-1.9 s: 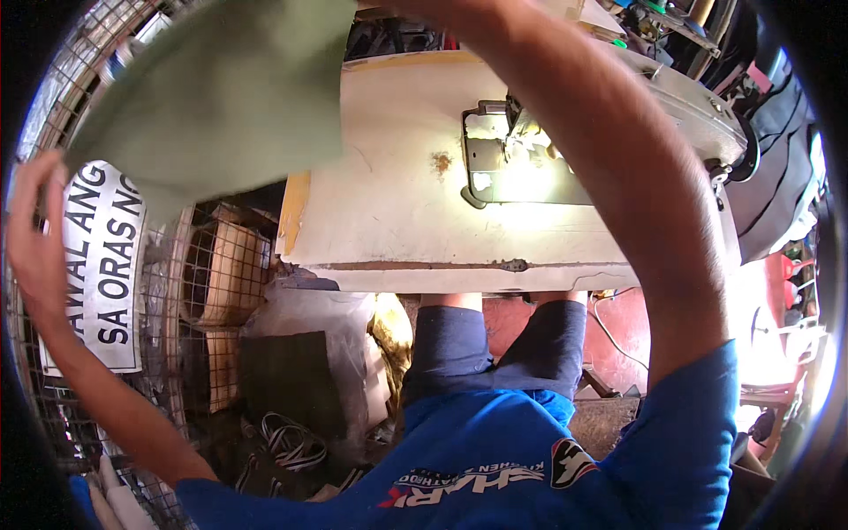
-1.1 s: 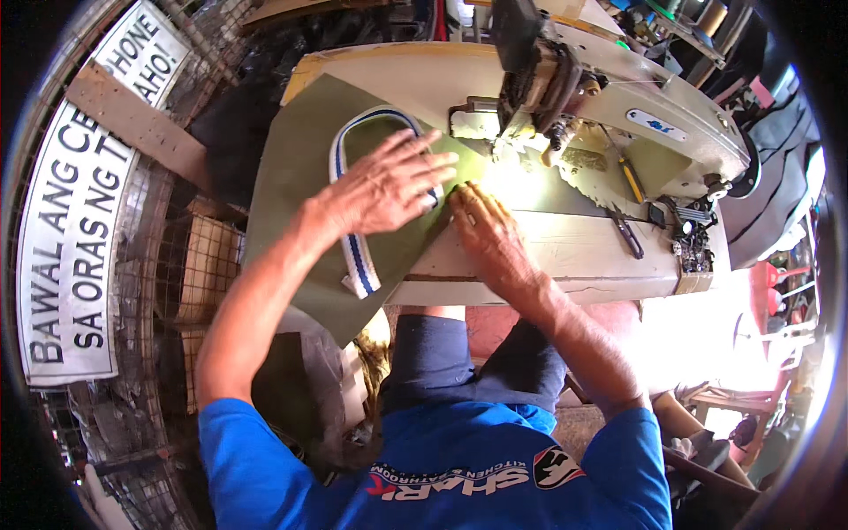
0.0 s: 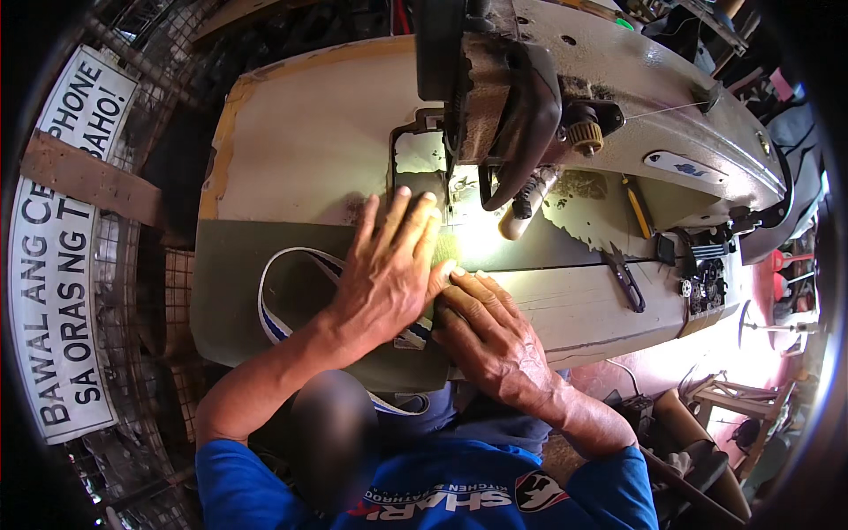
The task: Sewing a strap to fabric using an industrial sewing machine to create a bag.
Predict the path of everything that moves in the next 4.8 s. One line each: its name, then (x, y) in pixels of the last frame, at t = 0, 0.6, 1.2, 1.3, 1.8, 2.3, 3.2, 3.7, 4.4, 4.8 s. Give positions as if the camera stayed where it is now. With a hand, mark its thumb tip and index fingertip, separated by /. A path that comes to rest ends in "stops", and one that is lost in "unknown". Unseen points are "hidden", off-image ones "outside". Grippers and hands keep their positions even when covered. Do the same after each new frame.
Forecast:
green fabric panel with striped strap: (322, 298) (324, 293) (330, 284) (330, 283) (327, 287) (328, 287) (328, 278) stops
left hand: (446, 261)/(432, 213) (425, 237)/(427, 207) (418, 235)/(437, 212) (417, 236)/(437, 213) (435, 247)/(449, 217) (432, 245)/(441, 217) (432, 248)/(448, 220) (438, 238)/(450, 210) (440, 252)/(449, 215) (441, 275)/(449, 214)
right hand: (452, 348)/(445, 313) (453, 312)/(450, 280) (452, 293)/(449, 263) (454, 293)/(451, 263) (454, 297)/(452, 263) (453, 297)/(450, 262) (454, 301)/(451, 263) (459, 294)/(456, 262) stops

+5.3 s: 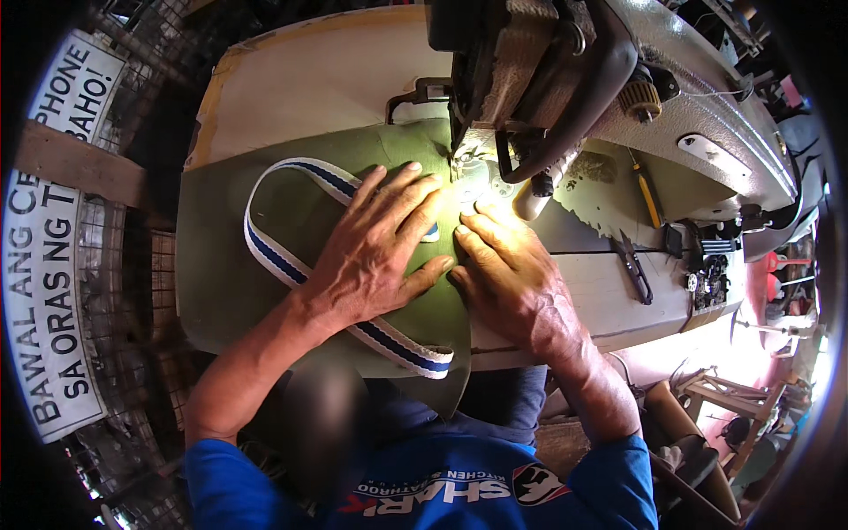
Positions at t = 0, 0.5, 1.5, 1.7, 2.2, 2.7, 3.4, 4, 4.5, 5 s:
green fabric panel with striped strap: (322, 249) (324, 234) (321, 221) (319, 215) (322, 191) (315, 204) (310, 155) (312, 116) (309, 103) (299, 114)
left hand: (439, 256)/(444, 194) (439, 223)/(437, 164) (445, 288)/(452, 230) (442, 277)/(451, 219) (431, 224)/(444, 158) (442, 292)/(458, 253) (443, 264)/(447, 213) (441, 194)/(439, 151) (437, 152)/(436, 112) (428, 109)/(451, 87)
right hand: (458, 275)/(464, 229) (461, 275)/(465, 231) (464, 273)/(468, 231) (467, 267)/(469, 229) (466, 271)/(468, 232) (481, 359)/(475, 309) (468, 319)/(470, 275) (578, 274)/(595, 226) (794, 151)/(789, 129) (789, 210)/(801, 201)

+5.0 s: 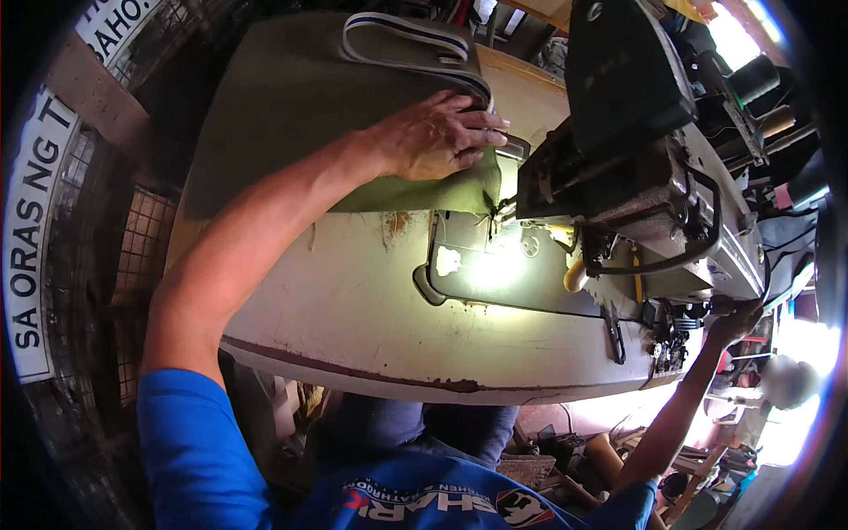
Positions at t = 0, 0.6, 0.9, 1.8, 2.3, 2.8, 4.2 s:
green fabric panel with striped strap: (344, 117) (276, 233) (252, 217) (259, 263) (259, 259) (256, 260) (375, 367)
black thread snips: (615, 334) (615, 334) (615, 334) (536, 303) (416, 225) (452, 271) hidden
left hand: (472, 154)/(498, 139) (354, 151)/(350, 120) (335, 123)/(330, 98) (322, 167)/(319, 156) (319, 178)/(316, 164) (329, 185)/(328, 174) (430, 298)/(450, 272)
right hand: (753, 298)/(766, 291) (759, 259)/(763, 239) (751, 229)/(749, 215) (554, 318)/(555, 296) (443, 232)/(449, 230) (456, 263)/(478, 254) (422, 353)/(415, 330)

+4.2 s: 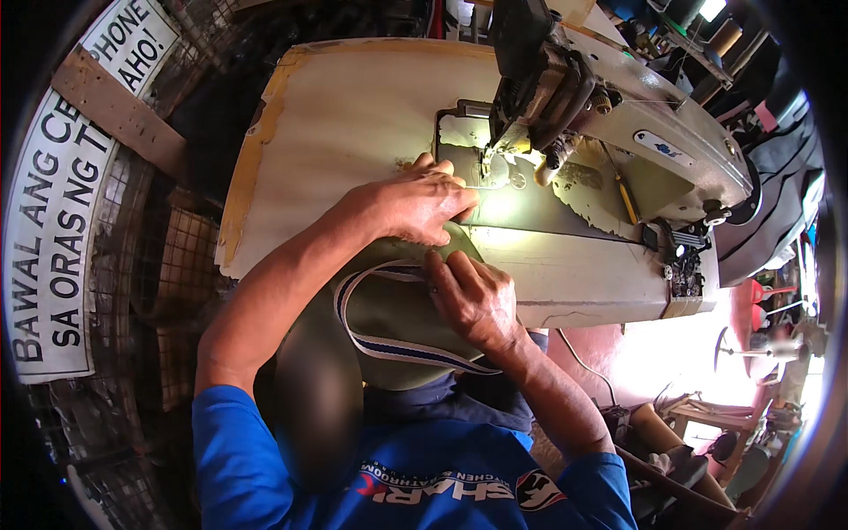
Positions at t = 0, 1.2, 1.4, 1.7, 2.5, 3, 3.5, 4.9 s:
green fabric panel with striped strap: (404, 307) (402, 296) (399, 298) (406, 300) (394, 302) (220, 370) (207, 509) hidden
black thread snips: hidden (455, 204) (455, 202) (596, 235) (624, 253) stops
left hand: (442, 236)/(456, 213) (440, 191)/(433, 187) (443, 188)/(437, 189) (353, 97)/(360, 109) (348, 358)/(357, 342) (188, 390)/(187, 394) outside (238, 357)/(216, 346)
right hand: (442, 283)/(431, 256) (446, 212)/(467, 210) (452, 209)/(467, 208) (582, 234)/(597, 224) (511, 281)/(522, 262) (305, 303)/(282, 268) (176, 454)/(131, 435) (508, 230)/(504, 215)

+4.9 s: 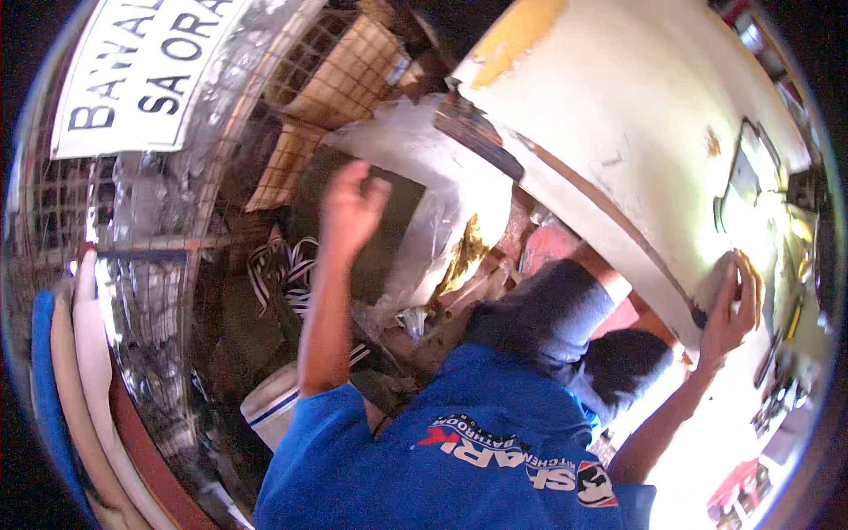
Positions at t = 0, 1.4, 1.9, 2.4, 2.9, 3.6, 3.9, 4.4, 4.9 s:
plain green fabric panel: (371, 225) (265, 56) (559, 141) (600, 159) (586, 151) (602, 210) outside (583, 100) (587, 176)
right hand: (735, 267)/(739, 252) (614, 172)/(596, 118) (721, 235)/(725, 222) (724, 250)/(733, 233) (710, 273)/(731, 234) (774, 372)/(781, 354) unknown

